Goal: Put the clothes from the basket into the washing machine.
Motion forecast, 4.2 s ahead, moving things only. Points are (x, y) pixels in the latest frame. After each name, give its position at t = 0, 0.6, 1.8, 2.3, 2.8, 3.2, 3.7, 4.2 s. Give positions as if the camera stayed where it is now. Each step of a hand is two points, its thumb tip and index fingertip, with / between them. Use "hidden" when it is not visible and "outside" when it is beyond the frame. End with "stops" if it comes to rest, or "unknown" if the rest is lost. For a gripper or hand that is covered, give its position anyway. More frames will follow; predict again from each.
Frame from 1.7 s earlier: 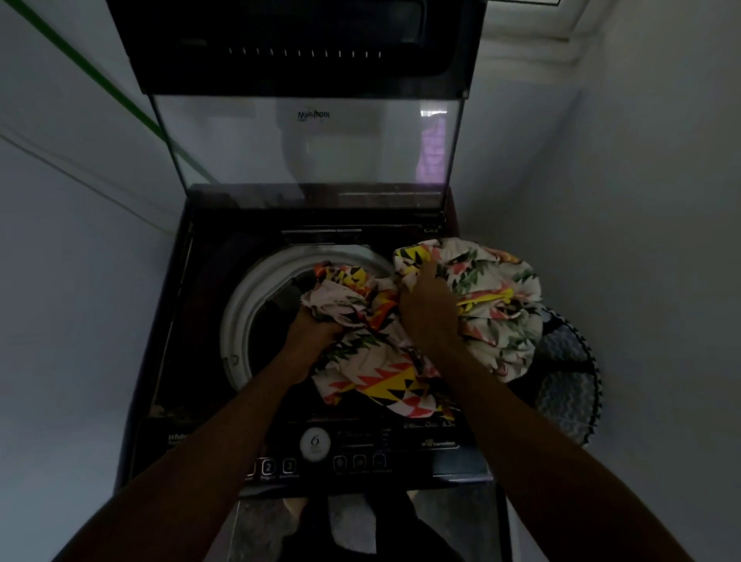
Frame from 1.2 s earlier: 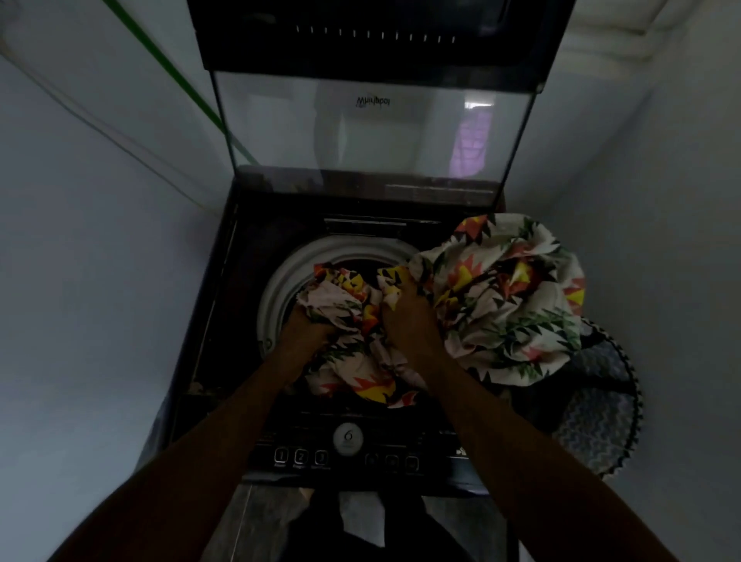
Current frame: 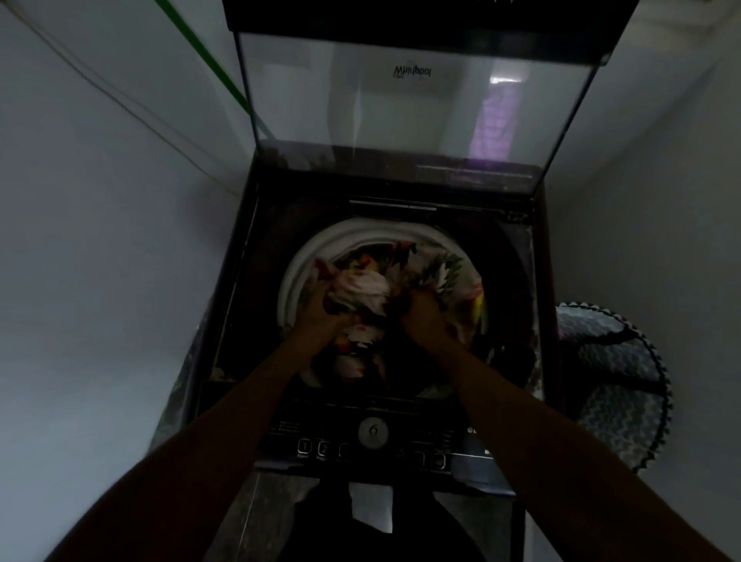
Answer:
colorful patterned cloth: (388, 301) (372, 314) (361, 284) stops
blue-grey striped garment: hidden hidden (547, 387) (547, 387) (545, 390) (601, 384) (631, 377) (695, 391)
left hand: (368, 313)/(341, 277) (367, 309)/(365, 293) (616, 336)/(620, 339) (567, 348)/(563, 348) (564, 359)/(561, 347) (577, 373)/(588, 350) (626, 365)/(634, 334) (685, 365)/(683, 322)
right hand: (390, 304)/(393, 307) (400, 304)/(395, 308) (610, 352)/(600, 352) (565, 375)/(569, 379) (545, 376)/(548, 373) (600, 359)/(604, 358) (636, 358)/(624, 338) (702, 338)/(711, 340)

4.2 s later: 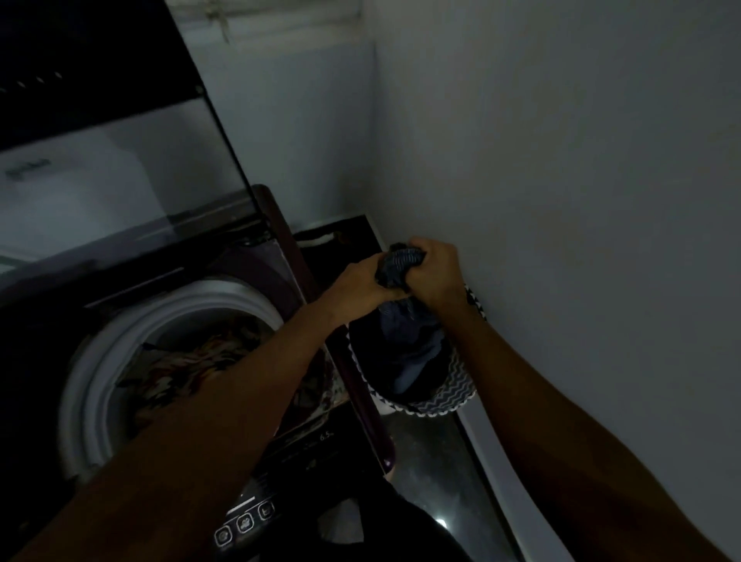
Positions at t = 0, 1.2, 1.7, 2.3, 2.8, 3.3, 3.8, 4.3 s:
blue-grey striped garment: (408, 319) (215, 366) (292, 355) (327, 338) (283, 344) (274, 338) (301, 358) (300, 318)
left hand: (413, 295)/(404, 260) (127, 371)/(101, 344) (256, 356)/(248, 330) (335, 360)/(303, 288) (254, 355)/(211, 293) (198, 403)/(189, 369) (256, 363)/(245, 323) (299, 340)/(274, 290)
right hand: (409, 269)/(404, 271) (187, 366)/(195, 355) (255, 317)/(252, 294) (300, 287)/(329, 305) (197, 307)/(213, 319) (163, 367)/(192, 353) (256, 326)/(272, 285) (292, 316)/(320, 286)

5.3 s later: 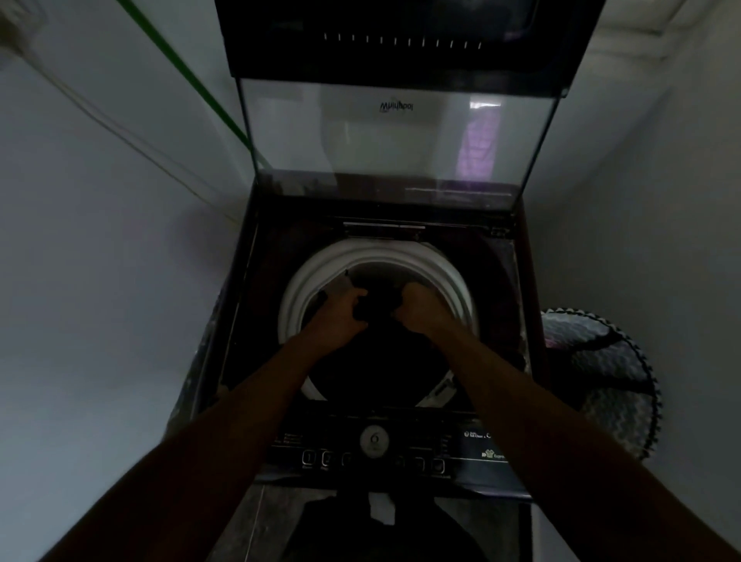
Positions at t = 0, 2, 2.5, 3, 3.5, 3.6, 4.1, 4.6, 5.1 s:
blue-grey striped garment: (376, 330) (399, 287) (399, 287) (399, 287) (399, 287) (399, 287) (399, 287) hidden hidden
black garment: (562, 377) (539, 391) (535, 392) (531, 392) (562, 385) (572, 378) (591, 343) (632, 322) (575, 348)
left hand: (366, 325)/(367, 297) (549, 372)/(549, 358) unknown

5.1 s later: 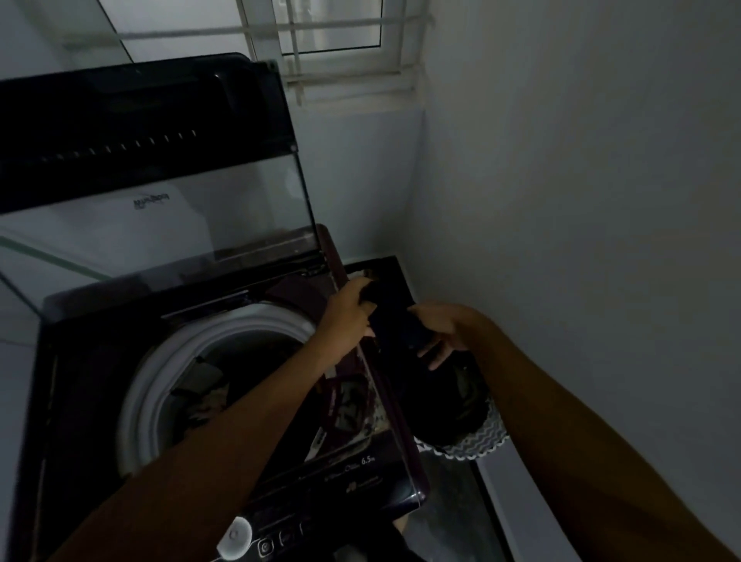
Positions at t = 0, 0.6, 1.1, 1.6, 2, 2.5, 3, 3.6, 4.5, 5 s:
black garment: (405, 348) (265, 382) (318, 386) (381, 354) (383, 357) (348, 344) (347, 339) (350, 339) (268, 384) (184, 420)
left hand: (368, 301)/(383, 290) (209, 349)/(215, 335) (311, 397)/(270, 352) (388, 369)/(378, 326) (369, 362)/(376, 318) (262, 340)/(274, 332) (274, 394)/(275, 364) (378, 342)/(333, 304) (259, 333)/(285, 342) (168, 371)/(181, 360)
right hand: (404, 324)/(401, 336) (256, 327)/(273, 352) (308, 341)/(317, 341) (380, 337)/(383, 358) (386, 313)/(388, 325) (302, 313)/(296, 327) (277, 351)/(278, 362) (347, 314)/(355, 324) (244, 318)/(276, 332) (162, 341)/(176, 366)

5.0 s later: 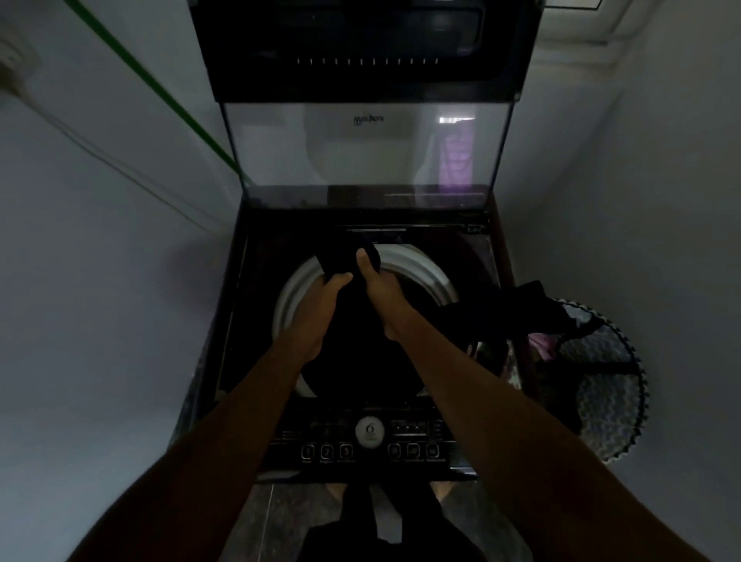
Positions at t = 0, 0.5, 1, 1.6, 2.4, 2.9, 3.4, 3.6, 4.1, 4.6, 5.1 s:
black garment: (361, 319) (382, 346) (375, 371) stops
olive green garment: (558, 388) (558, 388) (558, 388) (558, 389) (557, 391) (565, 379) (574, 366) (589, 354) (607, 338) (498, 293) (449, 304)
left hand: (352, 274)/(361, 269) (369, 324)/(366, 308) (385, 310)/(385, 292) (510, 288)/(522, 279) unknown
right hand: (355, 246)/(346, 274) (411, 313)/(410, 319) (411, 301)/(405, 311) (539, 288)/(531, 286) (582, 388)/(575, 393) unknown

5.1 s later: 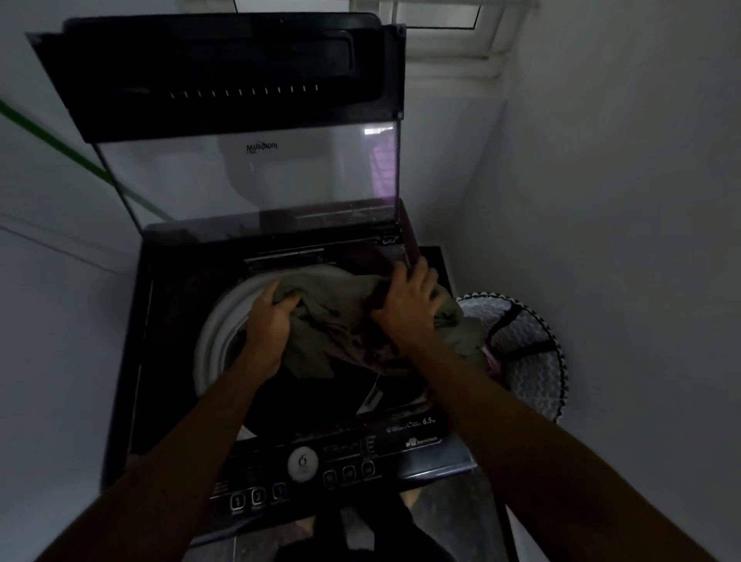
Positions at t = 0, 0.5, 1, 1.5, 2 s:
olive green garment: (359, 322) (371, 313) (289, 327) (283, 366) (283, 366)
left hand: (297, 292)/(299, 282) (325, 299)/(324, 287) (293, 306)/(292, 295) (267, 344)/(272, 321) (319, 316)/(327, 307)
right hand: (373, 311)/(397, 268) (401, 288)/(402, 271) (314, 301)/(315, 295) (310, 336)/(310, 326) (348, 312)/(345, 307)

